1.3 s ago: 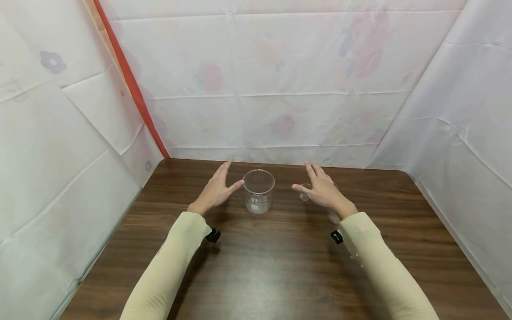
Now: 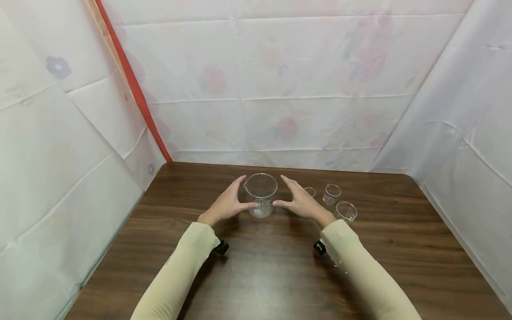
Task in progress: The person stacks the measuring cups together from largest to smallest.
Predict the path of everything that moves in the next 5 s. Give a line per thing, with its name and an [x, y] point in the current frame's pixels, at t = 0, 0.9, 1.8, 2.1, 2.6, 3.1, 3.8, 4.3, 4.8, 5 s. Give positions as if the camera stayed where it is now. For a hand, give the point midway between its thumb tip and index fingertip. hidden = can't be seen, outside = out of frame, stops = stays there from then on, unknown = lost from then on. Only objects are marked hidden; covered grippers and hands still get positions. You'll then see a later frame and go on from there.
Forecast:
large glass beaker: [261, 195] [261, 194] [261, 195] [262, 196] [265, 199] [274, 208] [284, 223] [287, 227] stops
left hand: [245, 190] [249, 193] [250, 191] [250, 192] [255, 196] [264, 206] [274, 219] [276, 223] stops
right hand: [270, 189] [261, 192] [260, 191] [260, 192] [264, 195] [274, 205] [284, 221] [286, 225] stops

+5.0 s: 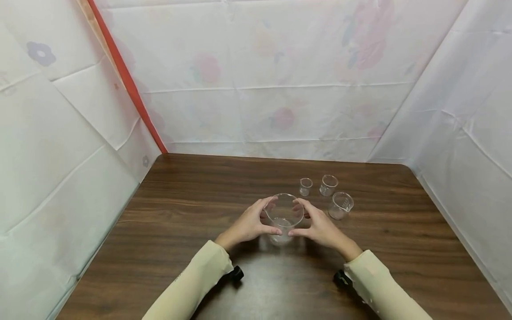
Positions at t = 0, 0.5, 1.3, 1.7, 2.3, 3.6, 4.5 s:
right hand: [285, 217] [290, 218] [299, 211] [307, 201] [323, 195] [328, 201] [331, 201]

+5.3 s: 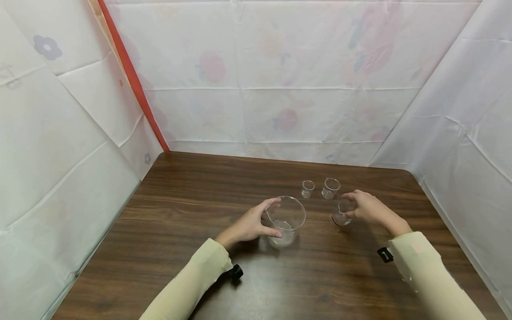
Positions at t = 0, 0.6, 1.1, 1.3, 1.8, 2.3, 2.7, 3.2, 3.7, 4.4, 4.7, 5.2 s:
medium glass beaker: [344, 211] [343, 211] [342, 209] [343, 207] [344, 204] [343, 201] [341, 199] [335, 196] [326, 192] [314, 192] [308, 193] [303, 196]
right hand: [337, 207] [336, 206] [336, 205] [337, 203] [338, 200] [336, 198] [334, 194] [328, 190] [318, 187] [306, 187] [300, 189] [293, 192]

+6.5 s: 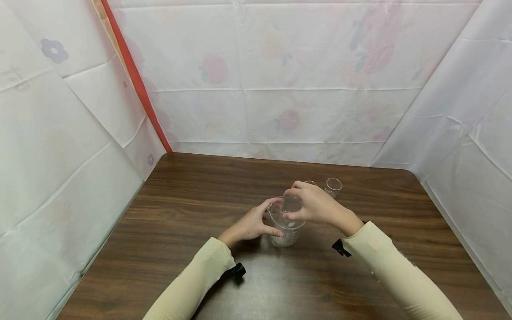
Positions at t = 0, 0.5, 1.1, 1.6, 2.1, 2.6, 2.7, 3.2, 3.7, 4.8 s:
medium glass beaker: [290, 210] [287, 215] [285, 221] [285, 226] stops
right hand: [277, 208] [275, 211] [272, 215] [272, 220] [271, 223] [272, 223] [273, 222] [272, 219] [267, 216] [271, 204]

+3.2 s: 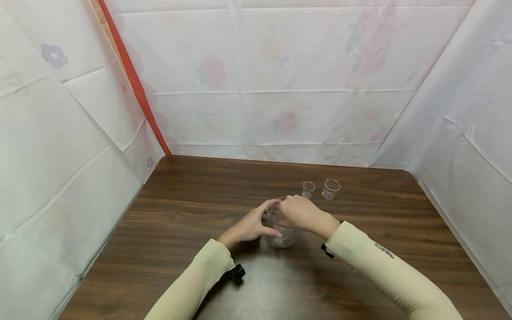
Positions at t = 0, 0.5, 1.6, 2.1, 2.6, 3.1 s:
right hand: [271, 220] [266, 216] [270, 205] [275, 195] [279, 187] [284, 183]

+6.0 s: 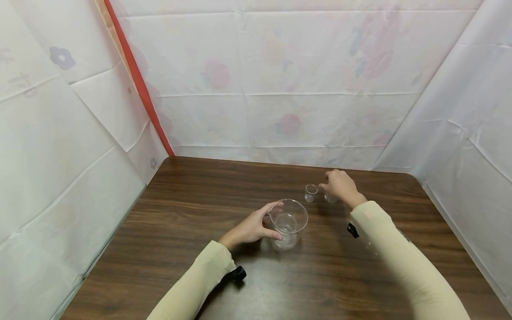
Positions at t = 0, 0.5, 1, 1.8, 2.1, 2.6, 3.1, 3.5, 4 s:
right hand: [316, 182] [328, 187] stops

